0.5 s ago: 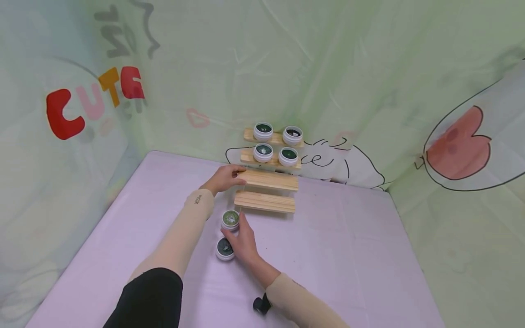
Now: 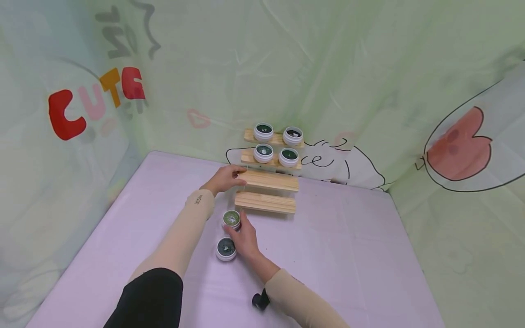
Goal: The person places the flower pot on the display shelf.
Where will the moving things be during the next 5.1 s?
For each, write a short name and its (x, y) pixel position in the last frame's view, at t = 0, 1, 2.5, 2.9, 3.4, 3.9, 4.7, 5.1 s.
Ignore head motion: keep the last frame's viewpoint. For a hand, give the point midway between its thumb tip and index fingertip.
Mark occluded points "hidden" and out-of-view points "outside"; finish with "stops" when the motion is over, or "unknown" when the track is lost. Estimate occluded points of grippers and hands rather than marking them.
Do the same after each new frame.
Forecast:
small white pot with light green succulent: (231, 220) (239, 220) (262, 187) (261, 185) (261, 181) (261, 176) stops
right hand: (247, 217) (253, 217) (277, 185) (276, 182) (274, 179) (275, 175) stops

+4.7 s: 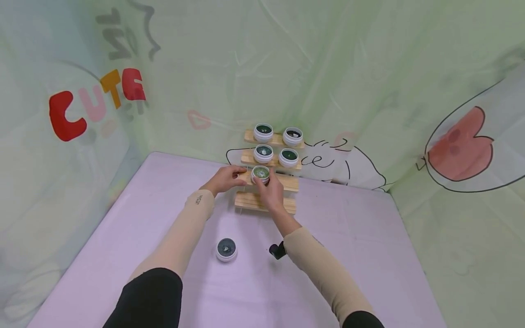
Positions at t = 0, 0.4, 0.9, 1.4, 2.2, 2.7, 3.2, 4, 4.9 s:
small white pot with dark succulent: (226, 250) (226, 250) (226, 250) (226, 250) (226, 250) (226, 250) (227, 249) (241, 232) (272, 201)
right hand: (273, 172) (275, 173) (271, 193) (255, 214) (232, 241) (238, 242) (239, 242) (253, 227) (284, 196)

